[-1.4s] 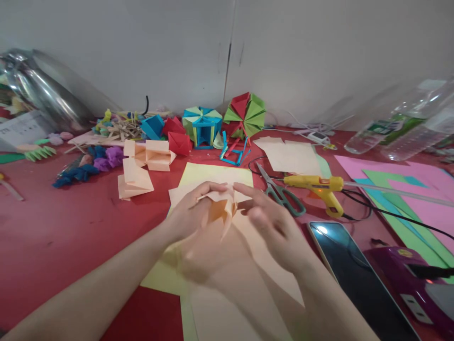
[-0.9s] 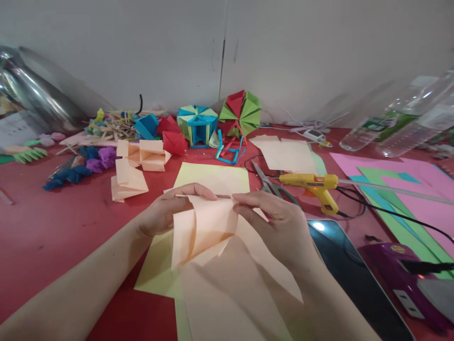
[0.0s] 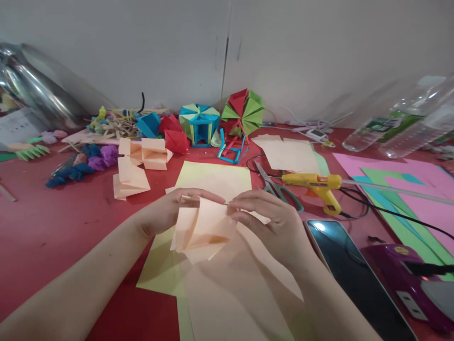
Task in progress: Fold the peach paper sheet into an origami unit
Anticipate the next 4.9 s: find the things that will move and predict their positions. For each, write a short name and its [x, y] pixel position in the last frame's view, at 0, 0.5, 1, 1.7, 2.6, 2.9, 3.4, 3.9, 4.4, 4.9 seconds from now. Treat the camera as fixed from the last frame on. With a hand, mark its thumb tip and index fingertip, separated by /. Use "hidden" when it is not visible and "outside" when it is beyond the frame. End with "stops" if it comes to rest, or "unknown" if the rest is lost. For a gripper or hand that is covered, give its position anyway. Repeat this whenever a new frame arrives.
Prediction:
partly folded peach paper: [203, 228] [203, 242] [207, 244] [211, 236] [235, 193] [218, 190] [208, 189] [206, 194] [209, 192] [201, 189]
left hand: [206, 201]/[222, 202] [209, 208]/[219, 204] [213, 207]/[221, 203] [218, 210]/[222, 209] [225, 235]/[237, 186] [216, 197]/[222, 205] [219, 204]/[222, 197] [219, 205]/[224, 202] [213, 201]/[220, 188] [208, 189]/[214, 189]
right hand: [234, 212]/[228, 211] [233, 221]/[220, 214] [234, 213]/[229, 212] [228, 215]/[229, 213] [256, 189]/[256, 189] [240, 197]/[244, 198] [235, 205]/[232, 204] [232, 208]/[229, 208] [232, 210]/[236, 208] [227, 211]/[229, 207]

